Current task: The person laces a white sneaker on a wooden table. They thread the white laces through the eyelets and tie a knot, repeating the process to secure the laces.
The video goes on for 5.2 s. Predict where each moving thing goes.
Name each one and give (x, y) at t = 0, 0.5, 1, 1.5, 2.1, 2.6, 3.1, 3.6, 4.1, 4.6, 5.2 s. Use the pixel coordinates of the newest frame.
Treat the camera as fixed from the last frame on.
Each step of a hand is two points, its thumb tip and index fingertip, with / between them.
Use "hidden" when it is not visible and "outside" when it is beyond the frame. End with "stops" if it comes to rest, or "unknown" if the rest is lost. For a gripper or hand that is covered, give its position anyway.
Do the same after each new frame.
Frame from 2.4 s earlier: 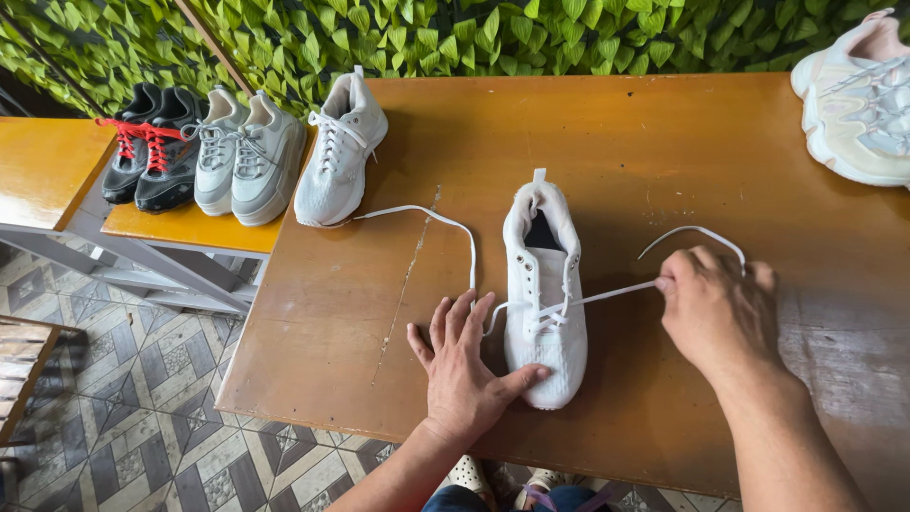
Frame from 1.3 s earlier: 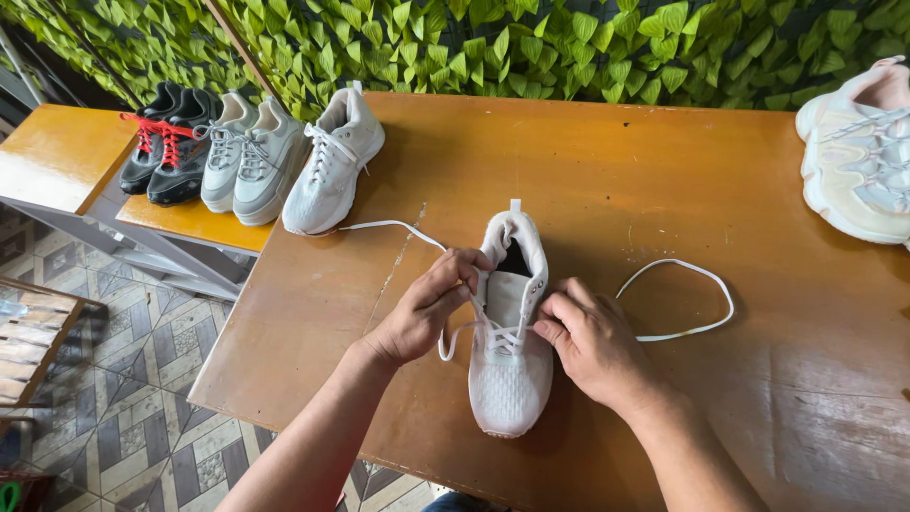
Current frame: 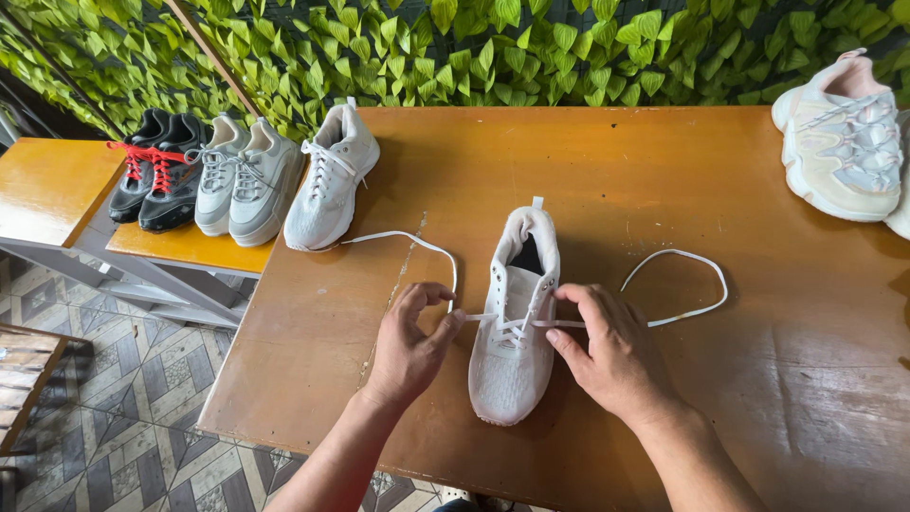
white knit sneaker: (516, 316) (524, 284) (535, 304) stops
white shoelace: (512, 327) (559, 320) (606, 326) (612, 330) (612, 317) (611, 365) (643, 367) (660, 347) (631, 408) (583, 382) (519, 342)
left hand: (459, 313)/(449, 297) (560, 337)/(550, 297) (607, 329)/(602, 339) (602, 337)/(601, 356) (604, 317)/(612, 305) (597, 375)/(591, 390) (641, 350)/(639, 367) (663, 363)/(658, 378) (613, 350)/(607, 362) (559, 370)/(556, 394) (505, 412)/(502, 418)
right hand: (549, 331)/(562, 293) (610, 324)/(613, 316) (617, 359)/(631, 360) (622, 329)/(588, 320) (640, 308)/(613, 298) (734, 290)/(698, 276) (677, 312)/(644, 298) (678, 325)/(646, 313) (684, 321)/(661, 314) (615, 365)/(604, 342) (514, 406)/(520, 400)

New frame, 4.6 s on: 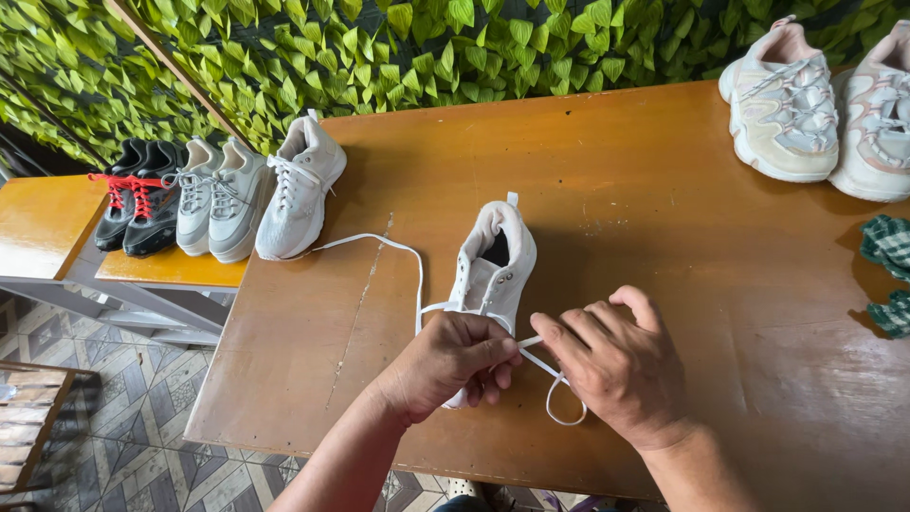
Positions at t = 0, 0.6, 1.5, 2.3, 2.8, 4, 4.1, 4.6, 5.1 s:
white knit sneaker: (486, 292) (486, 292) (486, 292) (451, 298) stops
white shoelace: (529, 353) (471, 322) (470, 318) (420, 298) (426, 303) (434, 283) (447, 289) (436, 282) (448, 291)
left hand: (507, 343)/(507, 367) (460, 388)/(460, 394) (450, 325)/(452, 325) (433, 274)/(426, 253) (424, 276)/(433, 267) (402, 259)/(409, 255) (425, 281)/(431, 279) (387, 248)/(392, 247) (425, 284)/(430, 279)
right hand: (557, 334)/(544, 313) (469, 382)/(476, 376) (484, 346)/(491, 341) (444, 294)/(451, 293) (443, 290)/(453, 290) (471, 292)/(463, 287) (470, 290)/(460, 286) (475, 297)/(458, 284) (469, 301)/(456, 281)

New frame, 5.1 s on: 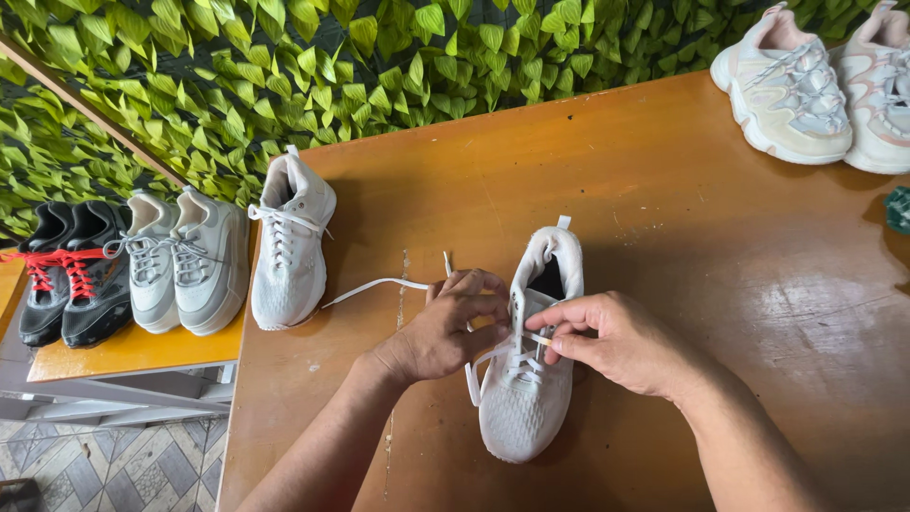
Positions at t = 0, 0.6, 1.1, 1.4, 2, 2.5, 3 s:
white knit sneaker: (532, 343) (519, 336) (515, 337) (499, 338) (567, 342) stops
white shoelace: (526, 338) (498, 318) (505, 324) (496, 323) (533, 333) (545, 336) (538, 332)
left hand: (502, 335)/(502, 328) (415, 280)/(413, 279) (479, 312)/(489, 304) (467, 292)/(483, 305) (478, 319)/(474, 338) (526, 334)/(523, 340) (499, 316)/(501, 330)
right hand: (556, 345)/(528, 324) (549, 340)/(520, 321) (544, 340)/(519, 316) (545, 337)/(523, 316) (583, 331)/(565, 299) (580, 326)/(556, 296) (590, 340)/(560, 290)

